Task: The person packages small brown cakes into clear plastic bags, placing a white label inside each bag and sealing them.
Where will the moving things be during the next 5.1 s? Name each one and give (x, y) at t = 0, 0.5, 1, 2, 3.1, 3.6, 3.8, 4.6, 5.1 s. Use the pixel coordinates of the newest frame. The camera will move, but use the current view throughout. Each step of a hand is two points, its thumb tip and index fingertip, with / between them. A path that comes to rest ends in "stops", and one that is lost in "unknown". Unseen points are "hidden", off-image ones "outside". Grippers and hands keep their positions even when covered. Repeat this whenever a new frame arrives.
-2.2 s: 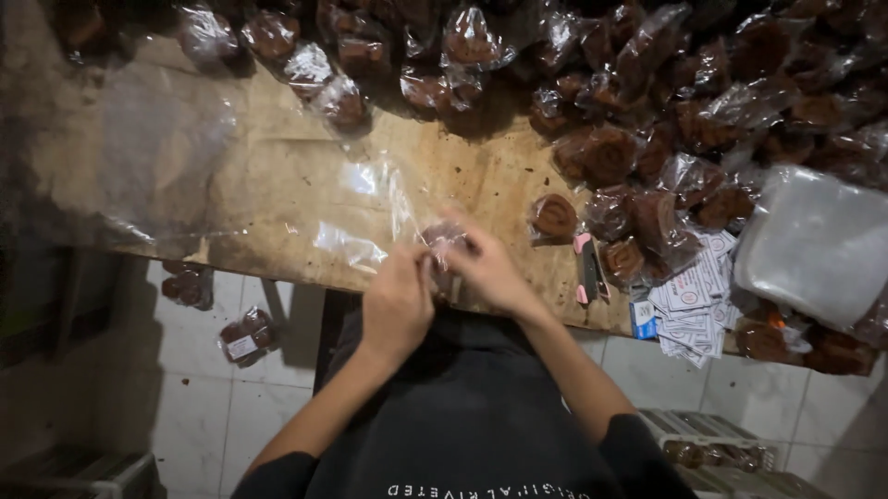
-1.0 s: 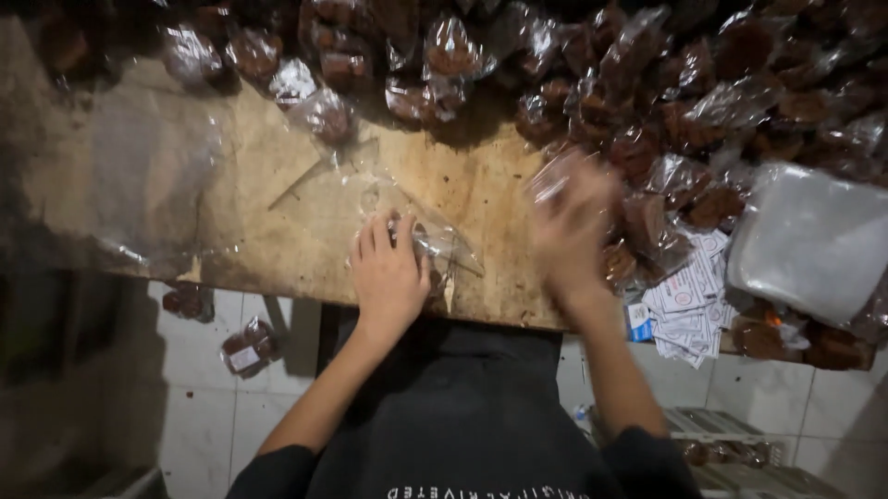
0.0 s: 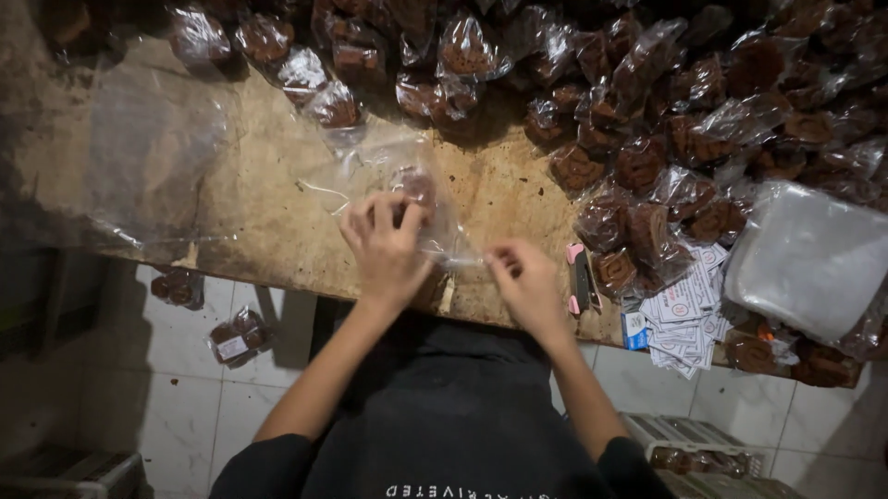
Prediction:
clear plastic bag: (395, 208) (396, 219) (396, 224) (403, 221) (394, 231) (423, 237) (433, 247) (432, 257) (437, 254)
wrapped brown cake: (388, 215) hidden hidden (359, 216) (359, 216) hidden hidden hidden hidden
wrapped brown cake: (413, 190) (410, 188) (403, 189) (379, 193) (379, 193) (385, 186) (411, 175) (406, 171) (408, 163)
wrapped brown cake: (576, 165) (576, 165) (566, 158) (469, 318) (402, 231) (406, 244) (429, 243) (420, 230) (416, 220)
left hand: (422, 233)/(422, 220) (423, 212)/(422, 176) (455, 111)/(481, 48) (407, 271)/(410, 243) (439, 336)/(435, 339) (408, 185)/(398, 151) (426, 181)/(418, 144) (418, 180)/(424, 142) (419, 188)/(426, 144)
right hand: (483, 261)/(483, 254) (471, 254)/(481, 245) (537, 165)/(570, 152) (472, 324)/(444, 289) (403, 249)/(369, 215) (429, 269)/(410, 208) (451, 271)/(429, 212) (412, 273)/(412, 226) (404, 273)/(402, 233)

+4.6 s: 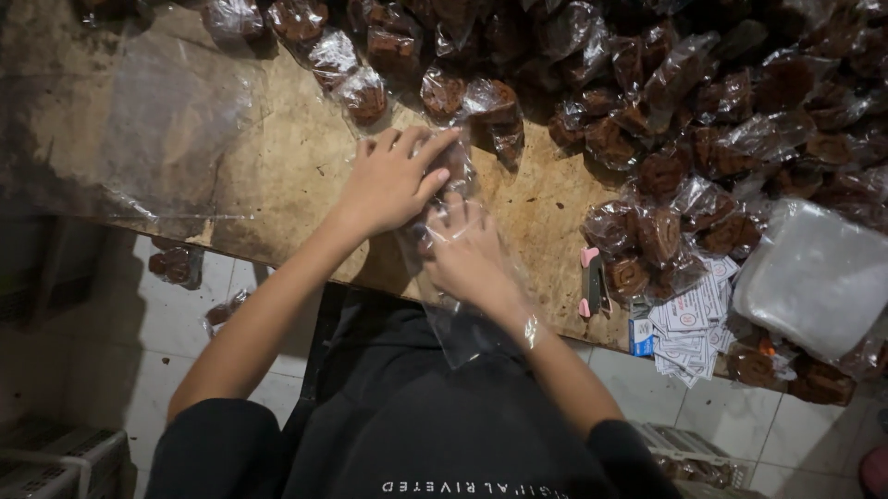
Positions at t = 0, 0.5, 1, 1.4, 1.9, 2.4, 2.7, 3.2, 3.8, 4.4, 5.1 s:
clear plastic bag: (451, 249) (458, 246) (451, 225) (449, 223) (430, 194) (416, 181) (421, 184) (422, 186) (412, 185) (419, 200) (427, 229)
wrapped brown cake: (444, 159) (446, 154) (439, 145) (437, 135) (434, 104) (416, 130) stops
wrapped brown cake: (441, 222) (440, 213) (452, 214) (453, 201) (442, 177) (419, 178) stops
wrapped brown cake: (490, 104) (490, 104) (490, 104) (490, 104) (500, 105) (531, 158) (550, 142) (565, 262) (444, 255) (465, 264) (420, 251)
left hand: (446, 170)/(454, 133) (447, 178)/(456, 135) (462, 207)/(468, 155) (459, 218)/(461, 147) (423, 193)/(454, 146) (475, 287)/(466, 247) (489, 267)/(466, 240) (474, 284)/(473, 277) (483, 298)/(492, 288) (481, 319)/(503, 311) (471, 353)/(458, 354)
right hand: (429, 264)/(433, 217) (423, 263)/(423, 223) (444, 232)/(475, 184) (455, 235)/(474, 175) (502, 122)/(492, 83) (509, 178)/(526, 166) (524, 154)/(567, 119) (545, 276)/(548, 241) (455, 247)/(444, 250) (492, 218)/(451, 234) (426, 261)/(410, 240)

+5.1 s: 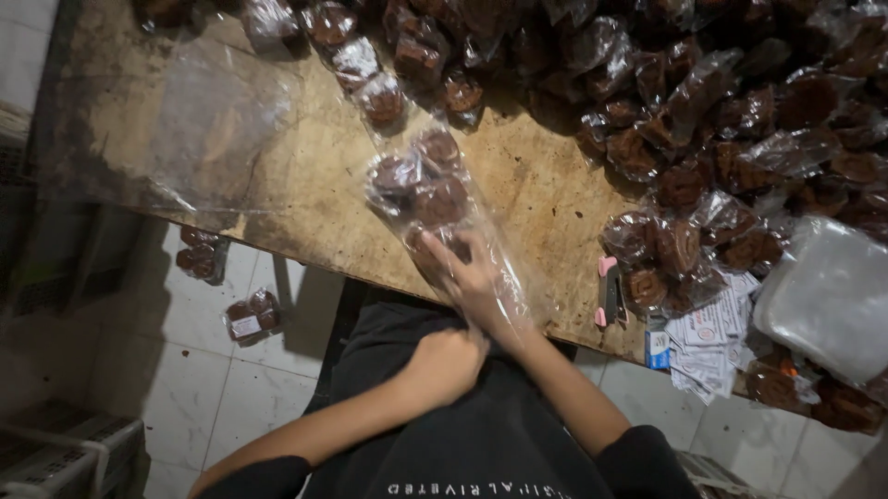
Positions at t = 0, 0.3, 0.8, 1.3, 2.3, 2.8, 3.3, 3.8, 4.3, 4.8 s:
clear plastic bag: (444, 229) (448, 225) (450, 228) (446, 225) (442, 228) (443, 215) (442, 216) (454, 217) (461, 217) (477, 219)
wrapped brown cake: (393, 180) (390, 176) (399, 176) (406, 163) (410, 173) (429, 179) stops
wrapped brown cake: (440, 200) (440, 198) (443, 195) (444, 189) (444, 195) (458, 195) stops
wrapped brown cake: (437, 249) (453, 250) (443, 253) (439, 246) (433, 248) (429, 240) (427, 241) (429, 237) (449, 241) (465, 247)
wrapped brown cake: hidden hidden hidden (533, 241) (571, 204) (557, 292) (568, 268) (573, 270) (512, 255) (502, 220)
left hand: (482, 351)/(470, 352) (446, 232)/(457, 186) (462, 239)/(462, 190) (450, 231)/(456, 188) (447, 233)/(453, 189) (484, 301)/(511, 258) (487, 295)/(503, 263) (496, 292)/(503, 241) (547, 282)/(568, 248) (580, 277)/(587, 247)
right hand: (442, 260)/(428, 239) (441, 268)/(469, 233) (627, 86)/(708, 42) (509, 257)/(527, 228) (548, 216)/(584, 188) (562, 307)/(550, 267) (558, 279)/(586, 229) (568, 292)/(601, 240) (518, 268)/(511, 263) (530, 241)/(540, 219)

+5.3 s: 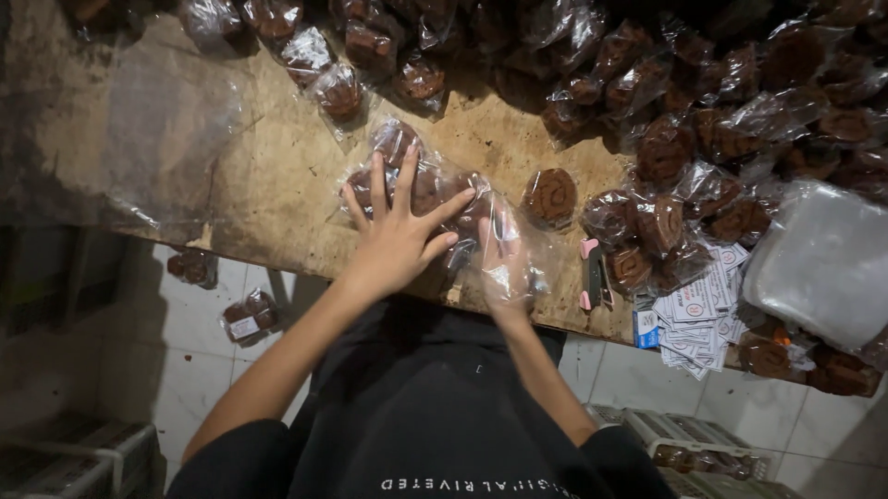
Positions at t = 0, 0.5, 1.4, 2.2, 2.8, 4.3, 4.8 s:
clear plastic bag: (444, 219) (436, 212) (454, 218) (431, 209) (441, 212) (521, 247) (514, 250)
white paper label: hidden hidden (766, 302) (463, 227) (451, 195) hidden (497, 263)
wrapped brown cake: (366, 191) (362, 181) (363, 173) (364, 182) (373, 193) hidden hidden
left hand: (456, 237)/(471, 193) (446, 245)/(465, 204) (449, 232)/(467, 184) (517, 288)/(516, 281) (461, 235)/(473, 201) (526, 239)/(532, 187) (523, 210)/(524, 215)
right hand: (487, 215)/(500, 193) (494, 307)/(483, 280) (788, 309)/(785, 305) (469, 249)/(483, 239) (560, 228)/(539, 213) (547, 235)/(554, 240) (527, 228)/(538, 218)

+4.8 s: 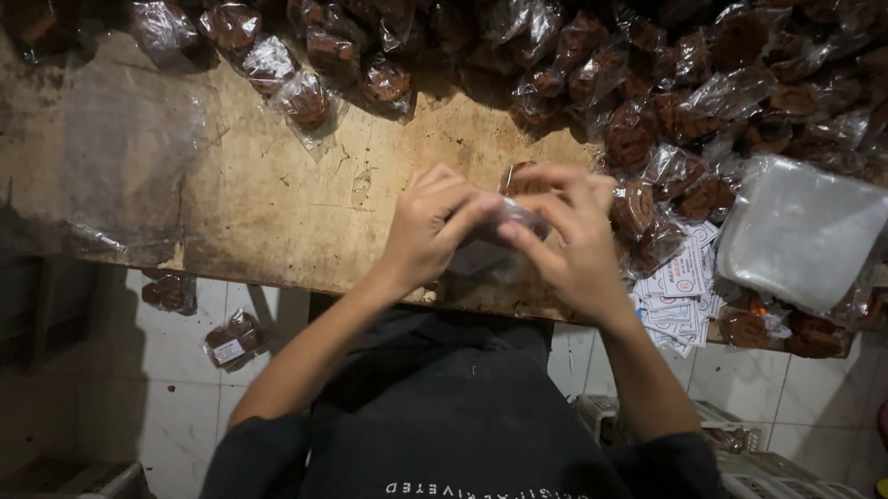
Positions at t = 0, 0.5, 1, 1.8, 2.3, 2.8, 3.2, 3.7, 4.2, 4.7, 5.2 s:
clear plastic bag: (488, 243) (469, 260) (480, 276) (486, 288) (137, 315) stops
clear plastic bag: hidden hidden hidden hidden hidden (304, 228) (328, 204) (317, 187) (300, 178) (337, 219) (349, 181)
pink and black stapler: hidden hidden (587, 229) (539, 180) (521, 207) (562, 254) (596, 293) stops
white paper label: (475, 258) (470, 249) (479, 274) (511, 283) hidden hidden hidden hidden hidden hidden hidden
wrapped brown cake: hidden hidden hidden hidden hidden hidden (390, 88) (449, 134) (447, 135) (478, 181) (470, 244)
left hand: (495, 203)/(496, 208) (483, 212)/(474, 198) (480, 223)/(469, 226) (498, 231)/(479, 201) (286, 250)/(274, 215) (367, 228)/(374, 216) (390, 264)/(363, 245) (368, 250)/(339, 224) (343, 229)/(342, 222) (390, 246)/(381, 232) (425, 241)/(387, 228)
right hand: (501, 221)/(511, 211) (549, 183)/(549, 188) (598, 199)/(575, 211) (529, 158)/(503, 203) (492, 201)/(526, 199) (271, 5)/outside (332, 144)/(320, 131) (552, 177)/(557, 156) (437, 119)/(477, 107) (447, 184)/(482, 162) (451, 253)/(471, 217)

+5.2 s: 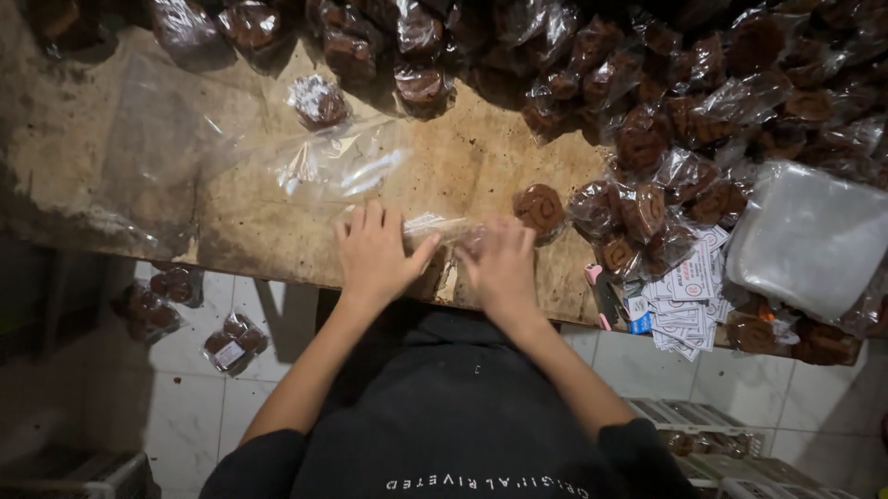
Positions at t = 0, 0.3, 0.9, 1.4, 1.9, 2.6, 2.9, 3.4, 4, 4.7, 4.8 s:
clear plastic bag: (361, 180) (365, 185) (385, 191) (379, 222) (416, 200) (415, 230) (416, 229) (395, 200) (403, 192) (421, 215) (423, 216)
wrapped brown cake: (538, 211) (538, 211) (538, 211) (538, 211) (538, 211) (558, 202) (578, 181) (504, 232) (461, 199) (437, 162) (443, 162)
wrapped brown cake: (479, 244) (504, 254) (523, 244) (448, 251) (448, 225) (432, 236) (419, 234) hidden hidden hidden hidden
left hand: (435, 240)/(397, 227) (430, 260)/(425, 238) (422, 248)/(423, 237) (457, 256)/(461, 246) (476, 280)/(474, 271) (459, 249)/(452, 211) (445, 248)/(432, 200) (490, 240)/(467, 190) (450, 214)/(459, 210) (448, 197)/(447, 158) (448, 199)/(448, 162)
right hand: (460, 253)/(481, 218) (474, 267)/(516, 224) (505, 263)/(536, 213) (436, 259)/(456, 207) (441, 235)/(461, 193) (514, 213)/(554, 190) (524, 191)/(590, 155) (484, 268)/(494, 230) (488, 233)/(486, 230) (655, 415)/(680, 447) (660, 388)/(685, 413)

